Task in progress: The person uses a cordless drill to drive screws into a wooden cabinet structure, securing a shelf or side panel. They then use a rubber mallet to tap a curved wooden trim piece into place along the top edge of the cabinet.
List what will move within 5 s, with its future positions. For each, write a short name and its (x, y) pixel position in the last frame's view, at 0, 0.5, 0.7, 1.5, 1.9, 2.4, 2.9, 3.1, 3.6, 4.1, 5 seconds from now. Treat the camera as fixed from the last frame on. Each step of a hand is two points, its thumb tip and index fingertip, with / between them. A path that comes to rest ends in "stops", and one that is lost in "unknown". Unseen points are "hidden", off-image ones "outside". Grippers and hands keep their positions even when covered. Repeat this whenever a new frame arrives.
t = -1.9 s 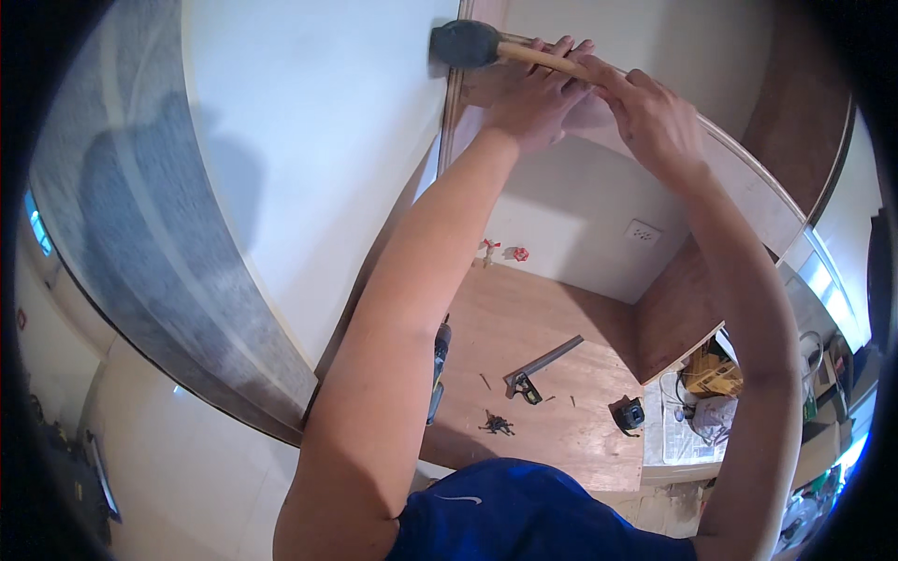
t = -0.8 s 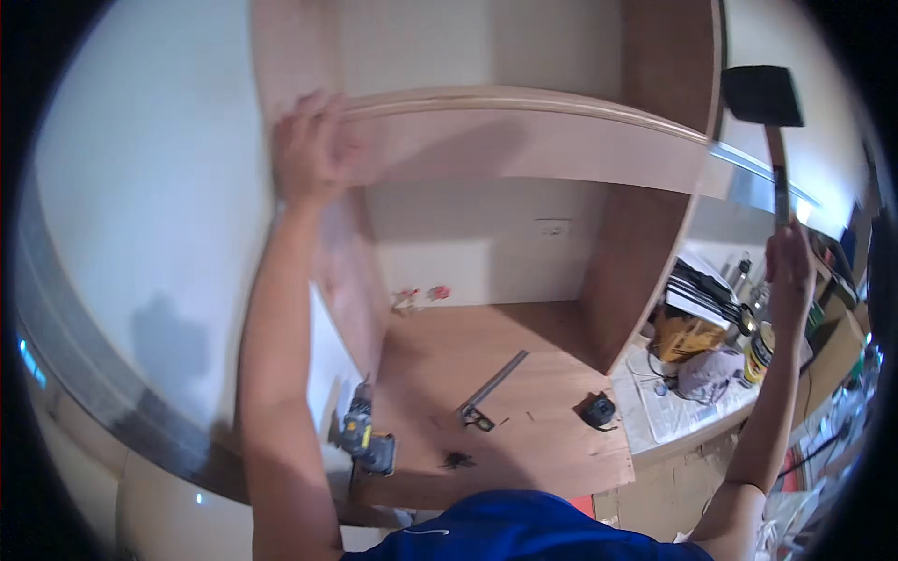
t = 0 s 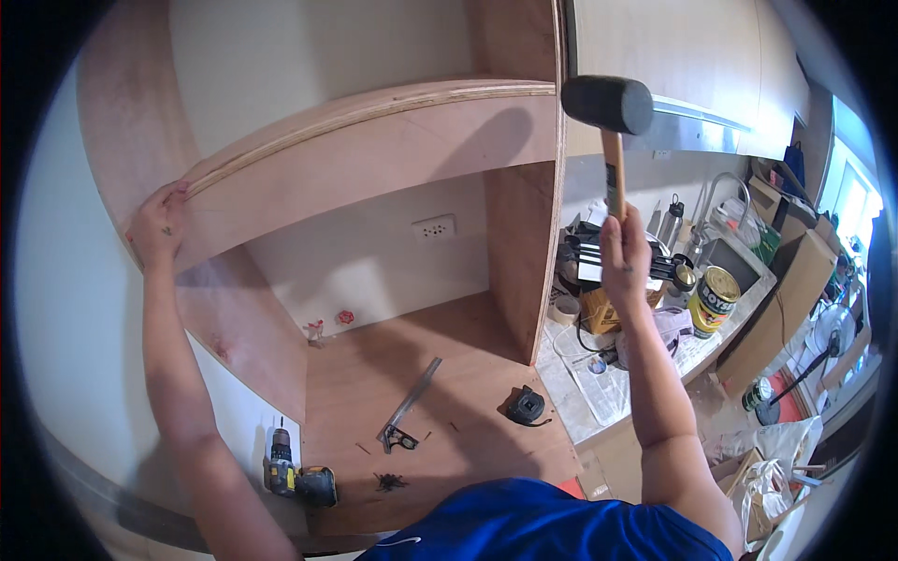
black rubber mallet with wooden handle: (612, 143) (594, 106) outside (451, 25) (205, 102) (205, 134) (418, 6) (439, 22) (437, 44) (564, 222) (492, 494)
left hand: (179, 184)/(176, 186) (182, 193)/(181, 192) (180, 198)/(174, 195) (197, 185)/(182, 194) (205, 185)/(181, 192) (208, 185)/(187, 195) (204, 184)/(185, 189) (195, 192)/(176, 193) (181, 196)/(171, 195) (194, 364)/(146, 354) unknown
right hand: (610, 218)/(609, 206) (598, 186)/(599, 166) (575, 31)/(569, 22) (489, 31)/(488, 29) (241, 87)/(251, 92) (230, 124)/(237, 122) (449, 1)/(457, 2) (469, 29)/(471, 26) (460, 44)/(471, 37) (583, 306)/(576, 275) (484, 527)/(491, 512)

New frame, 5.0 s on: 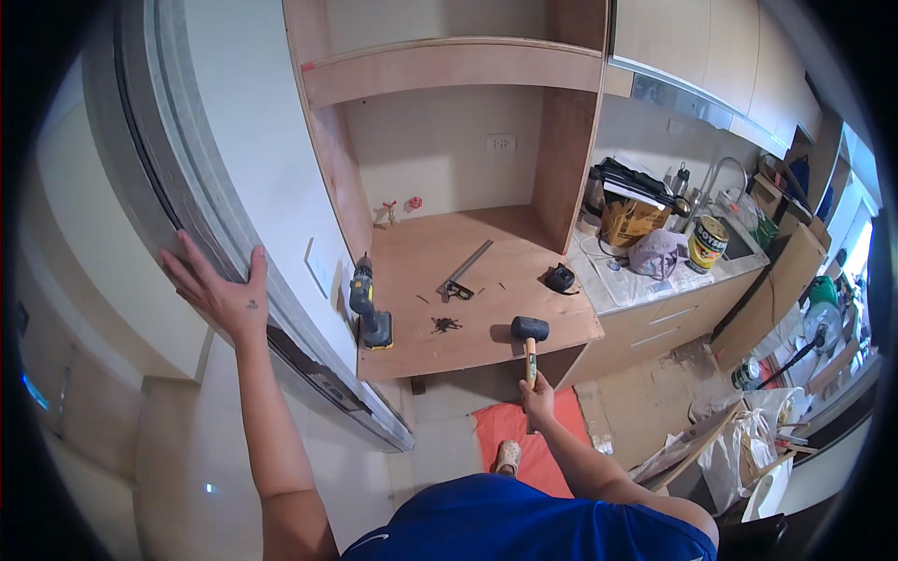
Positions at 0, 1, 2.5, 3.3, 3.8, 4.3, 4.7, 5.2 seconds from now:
black rubber mallet with wooden handle: (530, 349) (525, 350) (530, 350) (528, 349) (521, 352) (519, 352) (516, 336) (507, 307)
left hand: (255, 248)/(180, 232) (254, 249)/(189, 231) (229, 258)/(182, 248) (238, 257)/(185, 256) (237, 261)/(186, 259) unknown
right hand: (521, 382)/(527, 370) (515, 384)/(529, 382) (553, 391)/(544, 389) (568, 392)/(558, 393) (559, 400)/(553, 398) (553, 405)/(545, 402) (542, 386)/(536, 385) (521, 356)/(519, 356)

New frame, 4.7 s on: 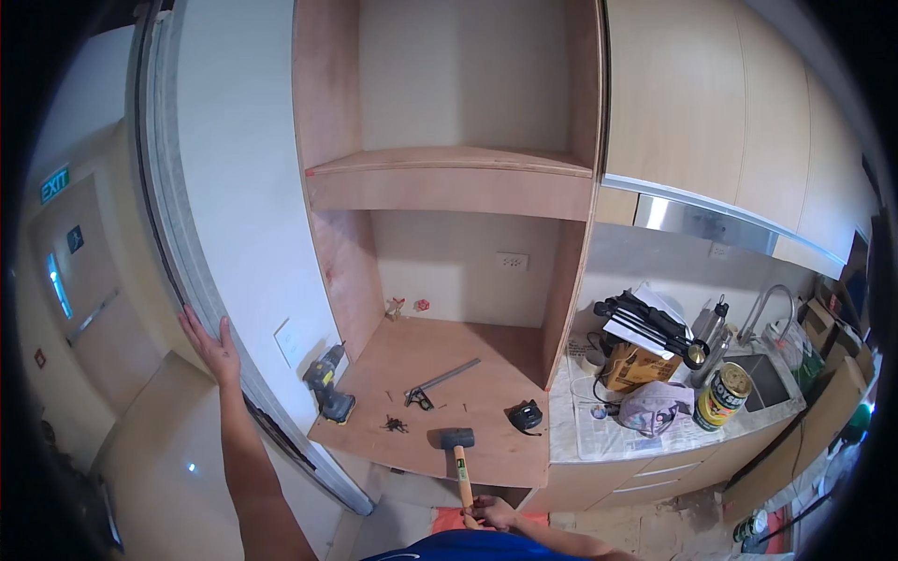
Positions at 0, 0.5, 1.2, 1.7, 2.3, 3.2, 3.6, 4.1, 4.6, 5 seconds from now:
black rubber mallet with wooden handle: (460, 457) (466, 428) (466, 431) (467, 429) (467, 429) (467, 429) (467, 431) (475, 436) (475, 437) (556, 331)
left hand: (223, 317)/(188, 305) (223, 318)/(189, 306) (221, 319)/(187, 306) (222, 317)/(185, 305) (221, 317)/(183, 308) (407, 379)/(397, 362) (444, 371)/(442, 361) (455, 375)/(456, 369) (451, 372)/(450, 366) (421, 215)/(438, 207)
right hand: (466, 511)/(465, 508) (461, 476)/(461, 476) (480, 492)/(490, 477) (501, 541)/(508, 537) (503, 533)/(507, 534) (497, 449)/(500, 449) (461, 451)/(478, 441) (473, 453)/(478, 451) (474, 453)/(477, 453) (543, 368)/(553, 352)

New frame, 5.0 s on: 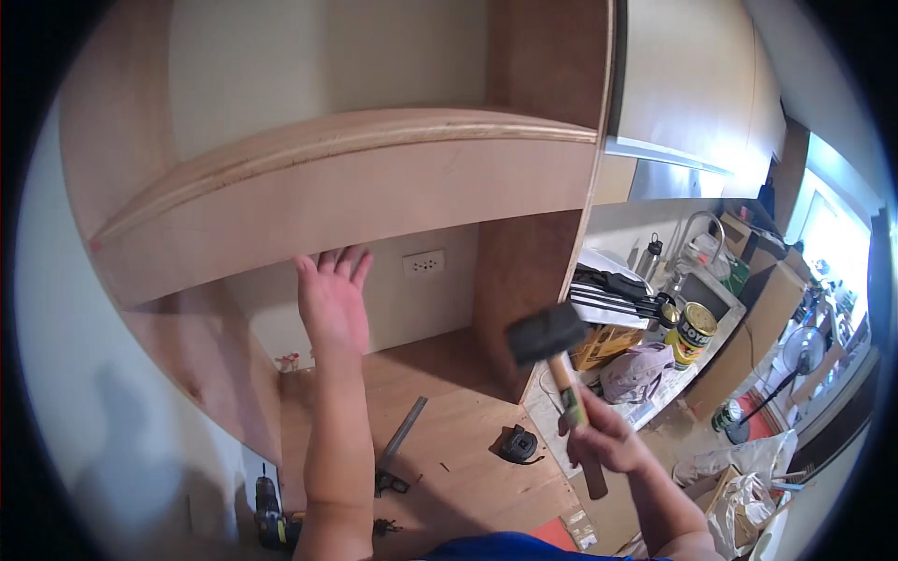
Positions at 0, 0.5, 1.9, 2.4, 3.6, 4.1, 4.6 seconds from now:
black rubber mallet with wooden handle: (561, 370) (623, 324) (470, 44) (471, 44) (463, 64) (477, 81) (469, 28)
left hand: (291, 265)/(312, 230) (289, 224)/(292, 212) (298, 220)/(312, 217) (293, 223)/(309, 221) (284, 223)/(299, 224) (298, 217)/(317, 216) (282, 140)/(250, 138)
right hand: (571, 427)/(562, 394) (658, 392)/(644, 349) (497, 56)/(504, 55) (496, 50)/(483, 43) (488, 67)/(481, 64) (495, 87)/(493, 92) (513, 49)/(505, 44)

